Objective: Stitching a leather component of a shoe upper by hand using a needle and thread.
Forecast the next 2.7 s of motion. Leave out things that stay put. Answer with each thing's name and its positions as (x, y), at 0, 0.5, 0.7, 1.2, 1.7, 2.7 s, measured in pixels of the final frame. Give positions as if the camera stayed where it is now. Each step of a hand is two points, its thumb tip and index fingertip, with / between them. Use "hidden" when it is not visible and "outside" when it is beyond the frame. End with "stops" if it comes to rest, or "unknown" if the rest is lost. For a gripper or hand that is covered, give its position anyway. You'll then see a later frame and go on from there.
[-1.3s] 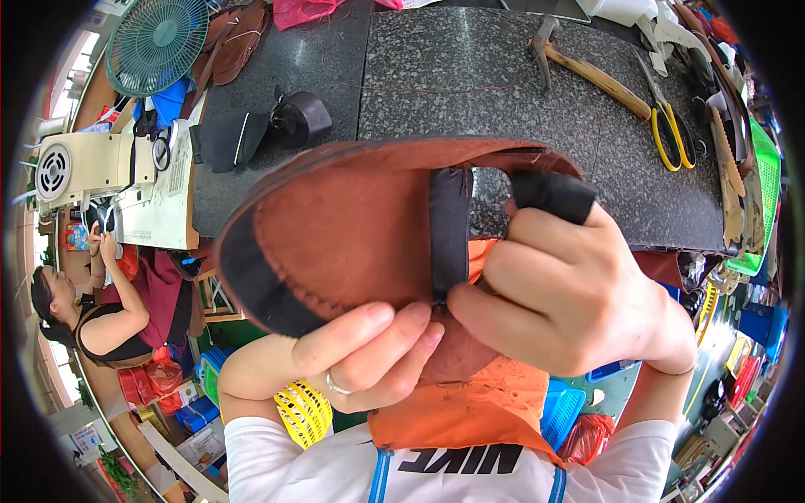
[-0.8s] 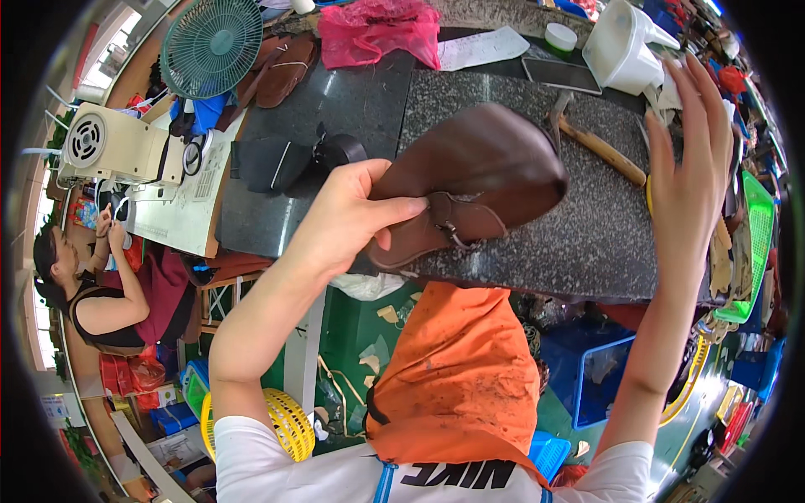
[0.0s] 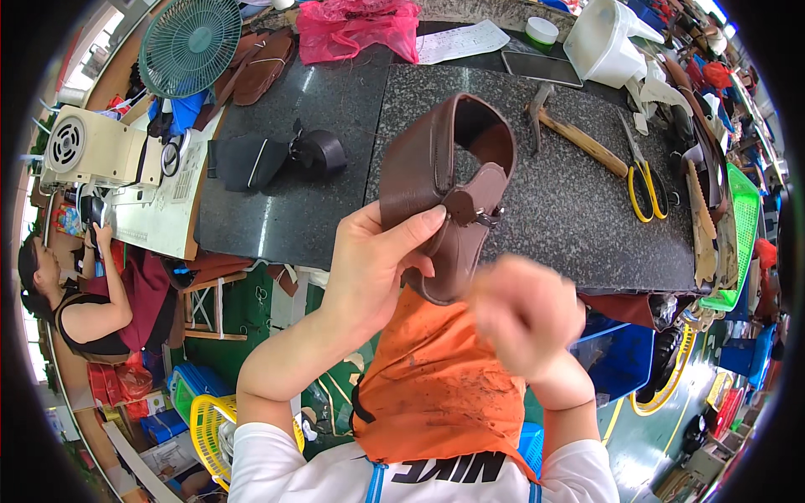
brown leather shoe upper: (440, 195) (447, 190) (446, 177) (433, 195) (419, 191) (424, 180)
sewing needle with thread: hidden (464, 248) (458, 263) hidden hidden (475, 294)
left hand: (434, 216)/(440, 207) (431, 242)/(438, 227) (428, 258)/(437, 229) (426, 298)/(429, 262) (428, 310)/(429, 271) (443, 327)/(406, 298)
right hand: (454, 307)/(464, 279) (466, 264)/(491, 254) (456, 276)/(469, 298) (437, 330)/(450, 314) (455, 320)/(485, 314) (472, 308)/(492, 288)

